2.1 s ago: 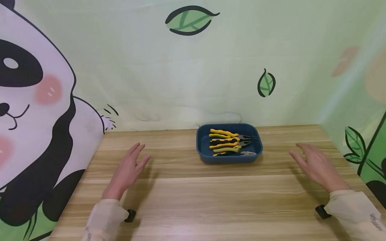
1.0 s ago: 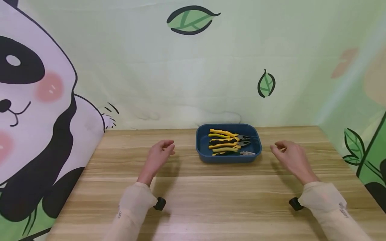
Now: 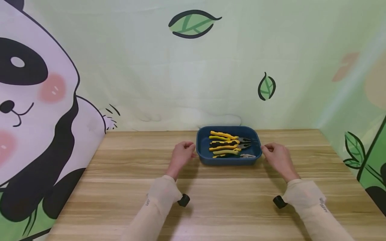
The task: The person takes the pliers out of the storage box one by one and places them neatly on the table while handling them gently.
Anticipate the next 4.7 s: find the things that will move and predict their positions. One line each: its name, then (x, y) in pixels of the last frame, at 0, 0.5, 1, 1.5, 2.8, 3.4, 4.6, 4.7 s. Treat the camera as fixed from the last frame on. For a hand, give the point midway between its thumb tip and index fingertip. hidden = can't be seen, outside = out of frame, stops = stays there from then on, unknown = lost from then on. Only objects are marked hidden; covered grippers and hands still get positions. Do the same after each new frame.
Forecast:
blue plastic storage box: (229, 146) (229, 146) (229, 146) (229, 146) (226, 156) (225, 162) (224, 177) (224, 179)
left hand: (193, 142) (196, 144) (196, 144) (196, 145) (193, 155) (191, 162) (188, 177) (187, 178)
right hand: (255, 144) (251, 145) (250, 147) (251, 149) (252, 159) (252, 167) (253, 183) (253, 185)

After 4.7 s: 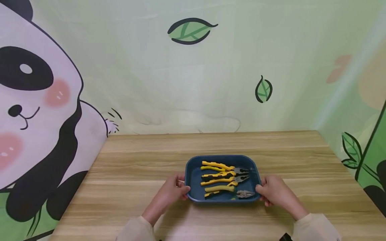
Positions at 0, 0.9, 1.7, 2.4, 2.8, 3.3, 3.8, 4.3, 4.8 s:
blue plastic storage box: (223, 179) (223, 191) (224, 196) stops
left hand: (187, 179) (185, 190) (184, 196) (185, 193) (185, 193) (185, 191) (187, 190) (192, 186) (206, 180)
right hand: (252, 185) (253, 196) (254, 200) (252, 199) (252, 194) stops

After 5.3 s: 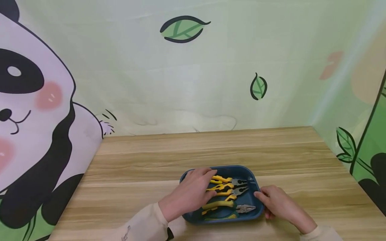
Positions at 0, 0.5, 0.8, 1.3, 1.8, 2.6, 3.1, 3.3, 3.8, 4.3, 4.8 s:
left hand: (213, 177) (217, 179) (217, 181) (214, 181) (212, 179) (212, 181) (214, 181) (213, 186) (214, 185) (216, 182) (219, 180)

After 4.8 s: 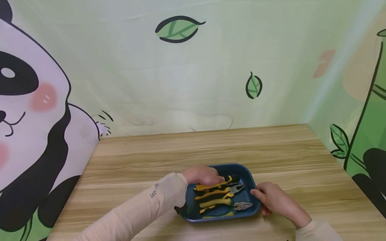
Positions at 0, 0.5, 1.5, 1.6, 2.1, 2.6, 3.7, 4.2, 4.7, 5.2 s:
yellow and black combination pliers: (218, 181) (219, 180) (215, 172) (215, 171) (213, 163) (207, 154) (202, 147) (203, 150) (202, 155) (193, 156)
left hand: (216, 178) (219, 175) (215, 169) (213, 168) (211, 161) (205, 153) (200, 150) (203, 149) (202, 153) (193, 153)

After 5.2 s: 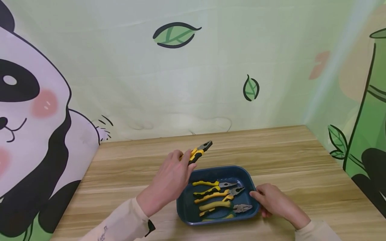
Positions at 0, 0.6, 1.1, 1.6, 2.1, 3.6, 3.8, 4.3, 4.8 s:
yellow and black combination pliers: (191, 159) (177, 158) (164, 158) (147, 159) (132, 160) (103, 161) (99, 162) (96, 159) (98, 163)
left hand: (192, 156) (178, 155) (165, 155) (151, 156) (136, 156) (108, 158) (104, 160) stops

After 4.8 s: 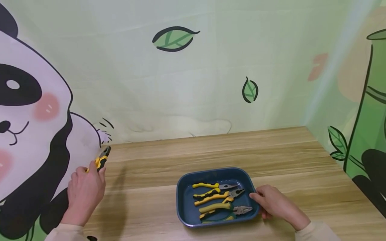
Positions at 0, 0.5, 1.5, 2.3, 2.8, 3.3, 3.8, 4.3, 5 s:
yellow and black combination pliers: (98, 165) (103, 171) (109, 177) (111, 180) stops
left hand: (104, 163) (108, 169) (114, 174) (116, 176) (116, 176) (116, 178) (116, 179) stops

